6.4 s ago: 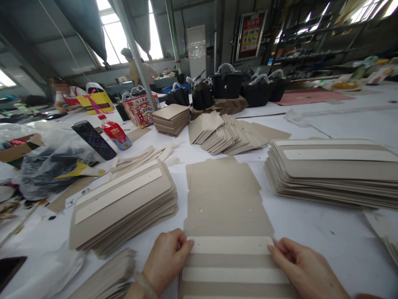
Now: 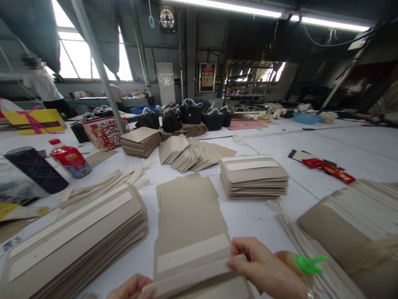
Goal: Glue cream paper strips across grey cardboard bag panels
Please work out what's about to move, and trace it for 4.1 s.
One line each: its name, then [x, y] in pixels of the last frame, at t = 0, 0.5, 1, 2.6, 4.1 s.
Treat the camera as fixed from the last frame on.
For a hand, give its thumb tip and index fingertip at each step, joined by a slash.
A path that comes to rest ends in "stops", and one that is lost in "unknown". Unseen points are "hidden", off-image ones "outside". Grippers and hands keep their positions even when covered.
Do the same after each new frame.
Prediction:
narrow cream paper strip: [192, 277] [192, 235] [192, 232] [190, 234] [193, 233]
right hand: [233, 263]/[239, 268] [223, 222]/[227, 230] [220, 220]/[226, 232] [220, 222]/[224, 230] [224, 224]/[215, 222]

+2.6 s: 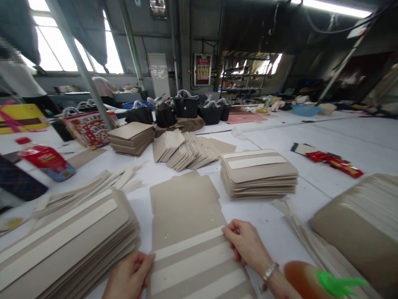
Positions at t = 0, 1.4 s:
right hand: [224, 228]/[228, 238] [228, 232]/[218, 229]

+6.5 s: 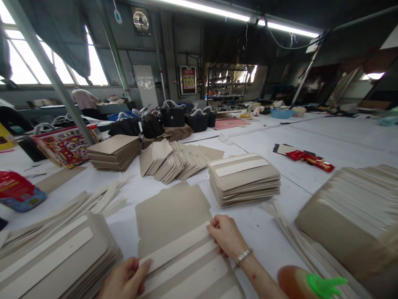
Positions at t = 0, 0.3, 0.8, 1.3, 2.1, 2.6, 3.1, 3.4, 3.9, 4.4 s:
wide cream paper strip: [177, 247] [179, 245] [179, 246] [180, 245] [179, 245] [179, 244] [180, 244] [180, 243] [183, 242] [179, 245]
right hand: [210, 227]/[212, 232] [209, 224]/[211, 233] [209, 226]/[211, 233] [209, 226]/[212, 233] [208, 226]/[212, 233] [209, 227]/[212, 234] [209, 226]/[212, 234] [209, 225]/[211, 233] [211, 226]/[204, 223] [208, 241]/[199, 246]

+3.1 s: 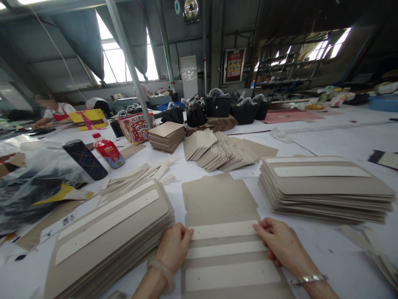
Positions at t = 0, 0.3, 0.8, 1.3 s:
left hand: [191, 227]/[188, 240] [191, 229]/[188, 242] [194, 242]/[215, 236] [200, 251]/[221, 239]
right hand: [256, 225]/[260, 234] [257, 225]/[259, 234] [261, 227]/[251, 220] [257, 240]/[245, 241]

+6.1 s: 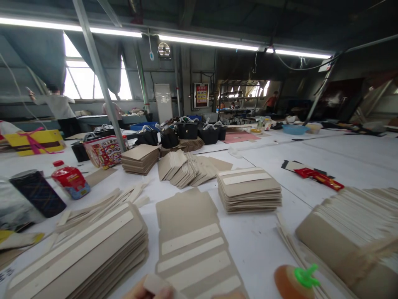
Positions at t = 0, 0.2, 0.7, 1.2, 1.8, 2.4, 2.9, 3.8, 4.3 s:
narrow cream paper strip: [203, 261] [197, 249] [188, 229] [187, 224] stops

